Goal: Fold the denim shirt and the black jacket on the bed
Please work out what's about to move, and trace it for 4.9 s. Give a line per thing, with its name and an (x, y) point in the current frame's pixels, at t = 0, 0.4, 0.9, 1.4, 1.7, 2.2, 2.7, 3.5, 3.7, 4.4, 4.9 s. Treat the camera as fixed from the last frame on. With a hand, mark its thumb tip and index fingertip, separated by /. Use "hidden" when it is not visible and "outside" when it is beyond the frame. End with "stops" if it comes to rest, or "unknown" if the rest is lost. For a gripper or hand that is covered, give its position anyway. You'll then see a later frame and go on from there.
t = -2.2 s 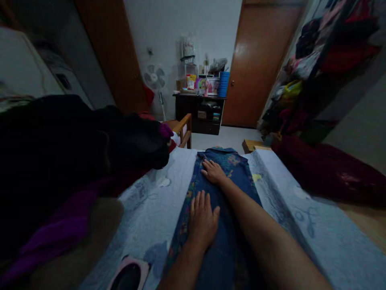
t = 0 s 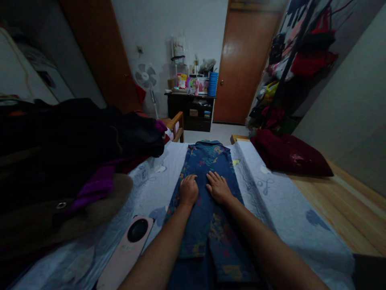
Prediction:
blue floral denim shirt: (208, 197) (207, 200) (207, 202) (208, 203) (208, 206) (209, 207) (215, 210) (216, 214) (214, 210) (215, 216) (215, 216)
left hand: (194, 181)/(198, 176) (195, 183)/(199, 180) (198, 235)/(197, 213) (199, 236)/(196, 213) (199, 240)/(201, 219) (206, 243)/(206, 226) (206, 243)/(206, 226) (237, 229)/(231, 208) (220, 229)/(216, 200) (205, 177)/(206, 159) (182, 156)/(183, 146)
right hand: (207, 185)/(206, 175) (204, 202)/(205, 187) (201, 215)/(202, 197) (216, 267)/(213, 236) (228, 284)/(219, 254) (231, 260)/(225, 243) (277, 222)/(273, 213) (248, 265)/(237, 232) (241, 261)/(236, 254) (239, 269)/(237, 273) (255, 281)/(244, 258)

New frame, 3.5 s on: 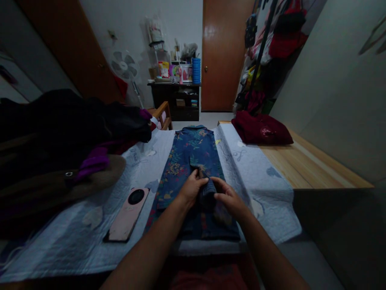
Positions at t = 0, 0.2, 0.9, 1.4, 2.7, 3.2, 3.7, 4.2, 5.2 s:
left hand: (209, 179)/(207, 168) (197, 181)/(196, 165) (183, 146)/(184, 133) (163, 132)/(163, 124) (164, 153)/(170, 148) (197, 169)/(198, 164) (196, 162)/(201, 152) (206, 177)/(209, 167) (198, 212)/(202, 207)
right hand: (214, 196)/(209, 180) (215, 201)/(211, 198) (213, 206)/(212, 209) (219, 205)/(214, 196) (187, 211)/(186, 208) (205, 206)/(202, 191) (209, 206)/(209, 189) (213, 224)/(216, 195) (224, 230)/(219, 224)

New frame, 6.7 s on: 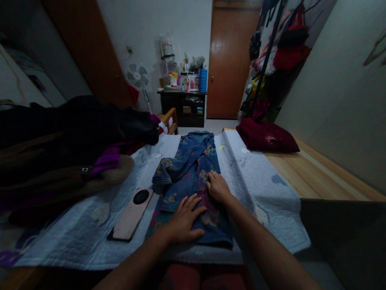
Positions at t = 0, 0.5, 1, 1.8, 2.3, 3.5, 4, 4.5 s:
blue floral denim shirt: (193, 177) (194, 177) (195, 176) (195, 173) (195, 173) (194, 168) stops
left hand: (200, 235)/(207, 210) (200, 199)/(204, 195) (202, 157)/(198, 151) (204, 165)/(207, 160) (205, 161)/(207, 159) (206, 163)/(206, 157) stops
right hand: (206, 182)/(207, 174) (201, 171)/(203, 163) (202, 173)/(204, 163) (211, 170)/(209, 161) (210, 158)/(209, 153) unknown

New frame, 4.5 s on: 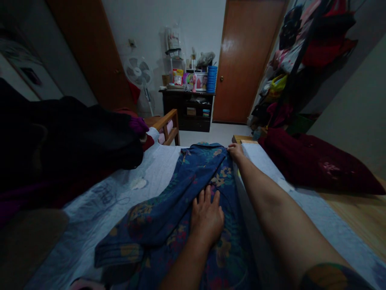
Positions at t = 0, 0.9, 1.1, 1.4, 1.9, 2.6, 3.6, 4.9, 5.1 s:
blue floral denim shirt: (198, 209) (197, 212) (198, 212) (198, 213) (201, 220) (203, 241) (208, 251) (203, 245) (199, 250)
left hand: (221, 207)/(218, 191) (220, 207)/(219, 191) (221, 207)/(218, 191) (220, 207)/(218, 190) (213, 204)/(215, 188) (216, 206)/(217, 194) (211, 283)/(212, 248) (204, 278)/(214, 263) (204, 281)/(214, 264)
right hand: (227, 148)/(228, 147) (222, 162)/(222, 154) (224, 163)/(223, 155) (223, 167)/(223, 159) (218, 190)/(219, 179) (226, 279)/(227, 240) (233, 280)/(230, 244) (236, 276)/(231, 247) (237, 277)/(232, 250)

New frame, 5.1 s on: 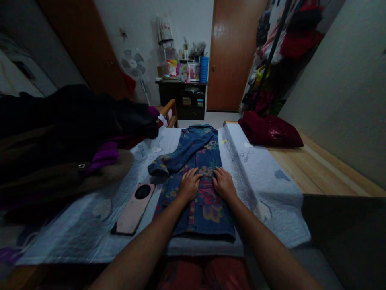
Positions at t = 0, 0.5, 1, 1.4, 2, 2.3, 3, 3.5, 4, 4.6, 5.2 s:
left hand: (199, 180)/(204, 176) (201, 184)/(204, 179) (204, 217)/(209, 198) (205, 215)/(209, 198) (175, 178)/(170, 168) (171, 173)/(165, 165) (185, 176)/(183, 167) (194, 198)/(198, 191) (184, 206)/(187, 183) (191, 214)/(204, 204) (193, 211)/(202, 203)
right hand: (214, 178)/(213, 171) (211, 200)/(211, 185) (212, 215)/(210, 197) (215, 195)/(212, 190) (207, 192)/(206, 181) (207, 192)/(206, 181) (207, 192)/(206, 181) (211, 182)/(209, 182) (204, 190)/(207, 181) (218, 190)/(219, 183) (219, 196)/(221, 183)

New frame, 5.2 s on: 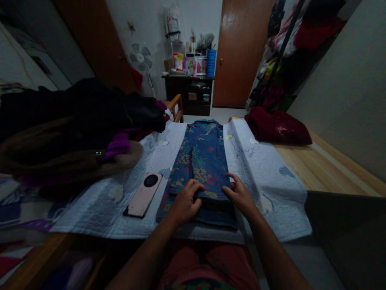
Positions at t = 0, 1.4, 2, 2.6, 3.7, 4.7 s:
blue floral denim shirt: (201, 165) (203, 163) (202, 161) (201, 160) (202, 155) (202, 153)
left hand: (197, 199)/(206, 192) (186, 157)/(184, 151) (179, 141)/(177, 138) (206, 161)/(202, 160) (191, 135)/(190, 135) (208, 158)/(213, 153)
right hand: (222, 187)/(224, 176) (208, 153)/(209, 150) (216, 140)/(213, 136) (218, 133)/(218, 130) (211, 133)/(211, 129) (213, 132)/(210, 129)

